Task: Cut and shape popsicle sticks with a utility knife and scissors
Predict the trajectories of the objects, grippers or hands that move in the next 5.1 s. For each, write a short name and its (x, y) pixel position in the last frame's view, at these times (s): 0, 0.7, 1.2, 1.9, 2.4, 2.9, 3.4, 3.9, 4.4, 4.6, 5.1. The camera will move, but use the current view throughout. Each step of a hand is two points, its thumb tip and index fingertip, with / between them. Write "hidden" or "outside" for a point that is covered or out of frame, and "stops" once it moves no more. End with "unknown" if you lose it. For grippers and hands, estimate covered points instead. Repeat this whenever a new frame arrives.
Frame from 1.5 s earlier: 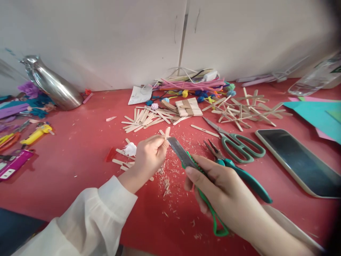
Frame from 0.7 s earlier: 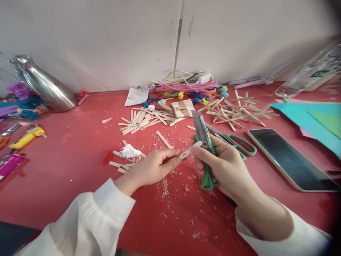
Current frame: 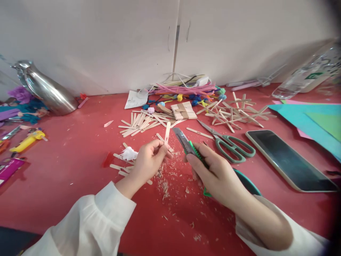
green utility knife: (193, 155) (189, 164) (189, 165) (192, 167) (189, 165) (187, 162) (191, 164) (182, 158) (196, 161) stops
left hand: (169, 145)/(168, 155) (165, 144)/(167, 153) (164, 145)/(165, 155) (165, 145)/(164, 156) (165, 148)/(164, 158) (166, 149)/(166, 157) (165, 148)/(164, 158) (165, 150)/(164, 160) (163, 149)/(164, 156) (164, 147)/(165, 154) (164, 146)/(164, 155)
right hand: (188, 156)/(193, 163) (183, 163)/(185, 172) (184, 163)/(188, 173) (184, 164)/(186, 173) (189, 168)/(185, 170) (193, 169)/(186, 164) (187, 166)/(190, 173) (205, 174)/(188, 156) (191, 162)/(188, 163) (189, 163)/(195, 173) (188, 161)/(195, 173)

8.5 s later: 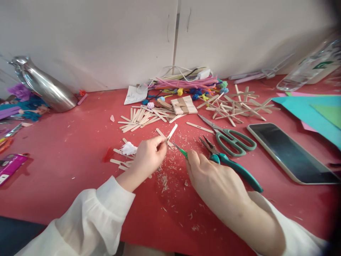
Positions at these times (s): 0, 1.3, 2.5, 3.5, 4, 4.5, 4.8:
green utility knife: (185, 154) (190, 159) (205, 143) (219, 124) (222, 126) (208, 153) (210, 152)
notched wooden popsicle stick: (170, 134) (170, 133) (163, 134) (199, 141) (184, 131) (177, 125) (181, 125)
left hand: (165, 144)/(161, 153) (164, 141)/(162, 152) (160, 139)/(160, 146) (201, 140)/(196, 156) (181, 138)/(181, 146) (175, 134)/(176, 140) (179, 133)/(180, 140)
right hand: (201, 164)/(193, 166) (182, 158)/(192, 169) (196, 146)/(196, 147) (203, 130)/(206, 127) (210, 128)/(211, 126) (200, 154)/(191, 136) (201, 151)/(192, 135)

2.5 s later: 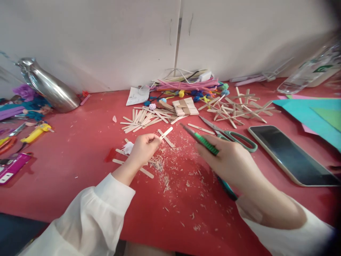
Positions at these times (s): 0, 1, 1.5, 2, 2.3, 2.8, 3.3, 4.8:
green utility knife: (206, 144) (220, 125) (223, 128) (209, 154) (211, 153) (211, 154) (208, 154) (210, 157)
notched wooden popsicle stick: (165, 134) (200, 142) (185, 132) (179, 126) (182, 126) stops
left hand: (161, 140)/(162, 147) (203, 141)/(197, 157) (183, 139)/(182, 147) (176, 134)/(177, 140) (180, 134)/(181, 141) (177, 136)/(180, 140) (178, 134)/(181, 141) (180, 135)/(182, 141)
right hand: (198, 147)/(198, 148) (204, 131)/(207, 128) (211, 129)/(212, 128) (201, 155)/(192, 136) stops

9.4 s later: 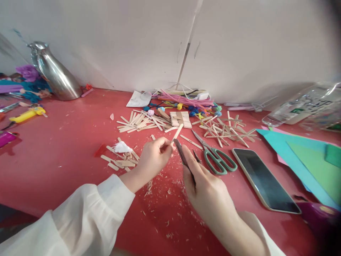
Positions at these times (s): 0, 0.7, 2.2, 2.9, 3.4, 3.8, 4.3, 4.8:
green utility knife: (189, 169) (193, 169) (198, 169) (196, 167) (193, 167) (193, 167) (193, 168) (191, 171)
left hand: (173, 146)/(173, 150) (171, 145)/(170, 152) (171, 146)/(169, 153) (163, 142)/(165, 148) (169, 143)/(168, 150) (169, 143)/(168, 149) (169, 143)/(168, 149) (169, 144)/(167, 152)

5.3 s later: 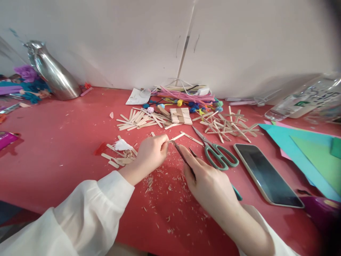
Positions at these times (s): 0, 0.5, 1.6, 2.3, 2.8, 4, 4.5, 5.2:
green utility knife: (188, 164) (200, 155) (207, 150) (192, 160) (190, 164) (192, 165) (187, 177) (192, 161)
notched wooden popsicle stick: (176, 138) (181, 138) (182, 141) (172, 130) (172, 131) (175, 131) (171, 127) (172, 129)
left hand: (166, 143)/(163, 151) (174, 145)/(173, 150) (180, 152)/(177, 156) (171, 140)/(169, 145) (171, 141)/(169, 147) (171, 139)/(170, 144) stops
right hand: (190, 166)/(180, 147) (191, 147)/(195, 153) (197, 146)/(198, 146) (191, 161)/(186, 146) (186, 164)/(180, 151) (187, 163)/(183, 151) (179, 159)/(179, 166) (190, 161)/(186, 147)

